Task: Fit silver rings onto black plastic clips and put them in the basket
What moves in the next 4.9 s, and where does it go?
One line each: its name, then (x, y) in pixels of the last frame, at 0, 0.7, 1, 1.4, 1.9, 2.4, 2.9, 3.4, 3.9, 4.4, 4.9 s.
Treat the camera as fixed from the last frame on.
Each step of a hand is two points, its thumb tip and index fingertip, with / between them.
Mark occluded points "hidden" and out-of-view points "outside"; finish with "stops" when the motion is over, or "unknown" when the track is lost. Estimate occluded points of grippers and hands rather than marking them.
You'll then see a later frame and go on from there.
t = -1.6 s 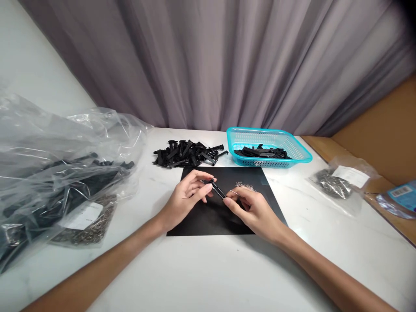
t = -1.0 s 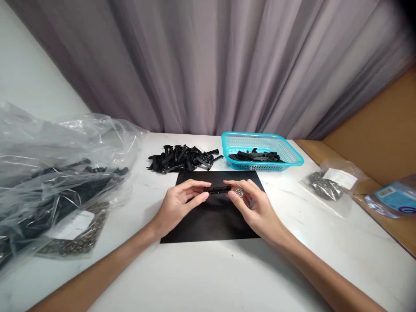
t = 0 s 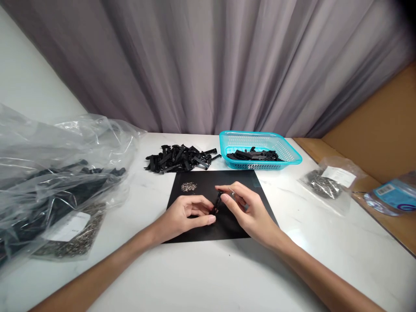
black plastic clip: (217, 205) (216, 211) (211, 205) (210, 201) (215, 204) (215, 210) (216, 210) (210, 206) (210, 206) (208, 199) (209, 200)
thin metal tool with white tip: hidden hidden hidden hidden hidden (231, 193) (231, 193) (235, 200) (232, 201) (234, 186) (230, 191)
left hand: (216, 222)/(214, 214) (218, 219)/(219, 215) (218, 212)/(213, 205) (210, 197)/(206, 198) (214, 215)/(215, 192) (218, 233)/(217, 199) (219, 236)/(217, 199) (215, 221)/(213, 191) (215, 223)/(212, 190) (215, 216)/(207, 190) (215, 216)/(208, 190)
right hand: (224, 196)/(215, 190) (220, 203)/(210, 194) (221, 201)/(218, 198) (217, 208)/(219, 204) (236, 187)/(226, 193) (230, 189)/(224, 197) (230, 190)/(224, 196) (229, 195)/(229, 209) (226, 197)/(229, 210) (232, 188)/(233, 206) (228, 191)/(230, 206)

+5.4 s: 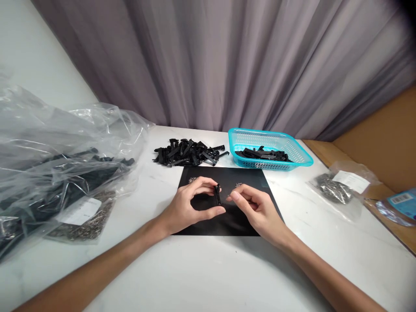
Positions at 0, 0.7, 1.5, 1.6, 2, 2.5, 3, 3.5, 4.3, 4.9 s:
black plastic clip: (218, 195) (217, 195) (218, 198) (217, 198) (217, 200) (218, 201) (218, 200) (220, 204) stops
thin metal tool with white tip: hidden hidden hidden hidden hidden hidden (239, 195) (235, 186) hidden hidden
left hand: (223, 211)/(217, 187) (221, 211)/(217, 186) (222, 214)/(218, 190) (221, 213)/(217, 189) (221, 215)/(216, 187) (223, 221)/(218, 188) (223, 218)/(217, 187) (224, 226)/(220, 189) stops
right hand: (233, 194)/(230, 205) (231, 200)/(220, 203) (237, 195)/(225, 188) (236, 194)/(225, 187) (230, 202)/(215, 189) (238, 193)/(228, 184) (254, 185)/(244, 197) (244, 186)/(237, 189) (237, 190)/(237, 197) (235, 194)/(227, 185)

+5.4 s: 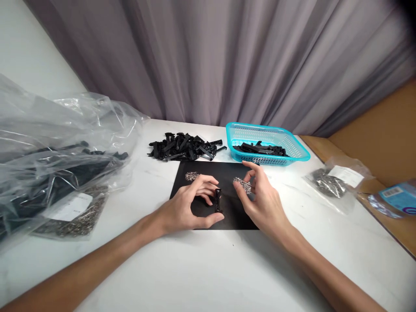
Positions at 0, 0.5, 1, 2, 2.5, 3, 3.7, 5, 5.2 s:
thin metal tool with white tip: (244, 184) (231, 191) (227, 192) (226, 193) (226, 193) (228, 192) (228, 192) hidden hidden
left hand: (220, 219)/(216, 185) (220, 219)/(217, 185) (220, 219)/(217, 185) (220, 218)/(216, 185) (221, 217)/(217, 184) (220, 215)/(217, 184) (220, 216)/(217, 185) (217, 212)/(216, 176) (217, 214)/(216, 175)
right hand: (238, 184)/(244, 164) (229, 193)/(231, 174) (226, 195)/(226, 181) (225, 197)/(223, 186) (224, 197)/(222, 187) (228, 194)/(221, 190) (226, 193)/(223, 191) (230, 190)/(221, 186) (224, 195)/(213, 186)

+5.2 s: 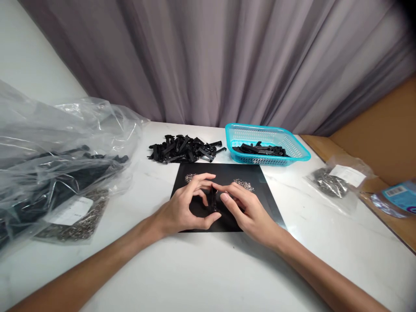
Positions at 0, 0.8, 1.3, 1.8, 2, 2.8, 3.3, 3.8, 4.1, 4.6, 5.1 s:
black plastic clip: (214, 198) (228, 176) hidden hidden hidden hidden hidden hidden hidden hidden hidden
black plastic clip: hidden hidden hidden hidden (203, 154) (214, 186) (205, 179) (203, 180) (205, 180) stops
left hand: (217, 217)/(216, 177) (212, 199)/(210, 170) (197, 180)/(197, 170) (199, 185)/(201, 180) (198, 184)/(199, 181) (212, 191)/(215, 182) (208, 185)/(207, 166) (207, 183)/(204, 169) (209, 185)/(207, 169) (210, 185)/(208, 170) (214, 193)/(210, 172)
right hand: (224, 197)/(213, 188) (226, 187)/(227, 182) (275, 150)/(273, 150) (210, 164)/(205, 163) (205, 159)/(200, 152) (215, 190)/(211, 182) (241, 183)/(233, 180) (250, 200)/(235, 196) (235, 203)/(223, 196) (239, 183)/(237, 185) (242, 188)/(233, 186)

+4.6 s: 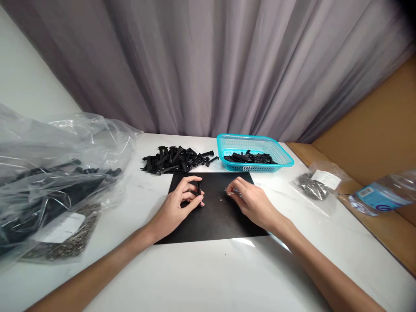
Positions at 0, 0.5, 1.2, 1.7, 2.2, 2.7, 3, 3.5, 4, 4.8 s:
black plastic clip: (200, 192) (201, 193) (202, 199) (205, 200) (209, 209) (209, 209) (209, 211) (211, 217) stops
left hand: (203, 196)/(201, 181) (208, 203)/(203, 183) (211, 214)/(206, 188) (212, 216)/(208, 188) (213, 226)/(212, 196) (215, 226)/(215, 196) (215, 229)/(216, 199) (216, 240)/(219, 204) (216, 235)/(218, 203) (218, 234)/(215, 203)
right hand: (232, 192)/(229, 194) (234, 196)/(225, 195) (231, 191)/(227, 193) (237, 194)/(228, 193) (234, 193)/(230, 194) (232, 193)/(231, 195) (232, 194)/(231, 197) (233, 195)/(229, 197) (229, 198)/(223, 200) (215, 201)/(214, 204)

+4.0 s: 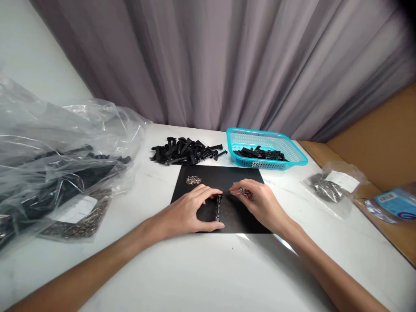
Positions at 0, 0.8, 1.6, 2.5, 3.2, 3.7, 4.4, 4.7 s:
thin metal tool with white tip: hidden hidden (227, 197) (227, 196) hidden hidden hidden (235, 193)
right hand: (236, 192)/(230, 193) (223, 193)/(221, 196) (224, 196)/(222, 199) (223, 195)/(223, 198) (225, 195)/(224, 201) (225, 200)/(220, 203) (225, 192)/(222, 195) (221, 193)/(222, 197)

